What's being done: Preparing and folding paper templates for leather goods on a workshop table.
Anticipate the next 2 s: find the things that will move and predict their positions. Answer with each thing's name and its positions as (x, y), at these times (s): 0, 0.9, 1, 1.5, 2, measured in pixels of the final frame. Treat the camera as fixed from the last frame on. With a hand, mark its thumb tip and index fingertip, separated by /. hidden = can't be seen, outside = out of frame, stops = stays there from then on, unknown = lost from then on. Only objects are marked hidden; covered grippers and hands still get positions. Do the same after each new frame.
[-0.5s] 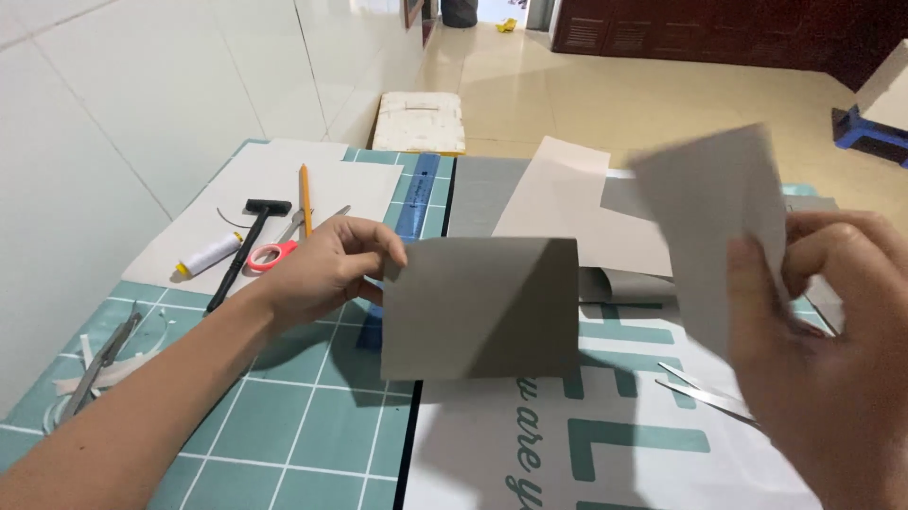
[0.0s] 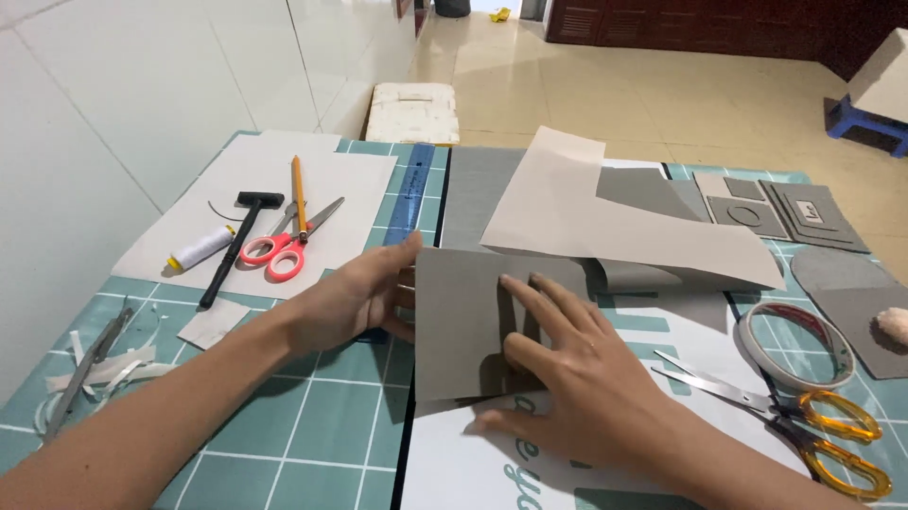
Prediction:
grey rectangular sheet: (490, 323) (519, 287) (517, 289) (514, 311) (500, 329)
grey rectangular sheet: (499, 326) (510, 296) (514, 305) (512, 321) (500, 332)
left hand: (420, 235)/(466, 272) (459, 278)/(463, 200) (466, 297)/(474, 213) (485, 334)/(501, 268) (500, 311)/(472, 294)
right hand: (477, 432)/(516, 379) (551, 298)/(543, 268) (545, 317)/(545, 269) (535, 330)/(525, 301) (527, 304)/(530, 287)

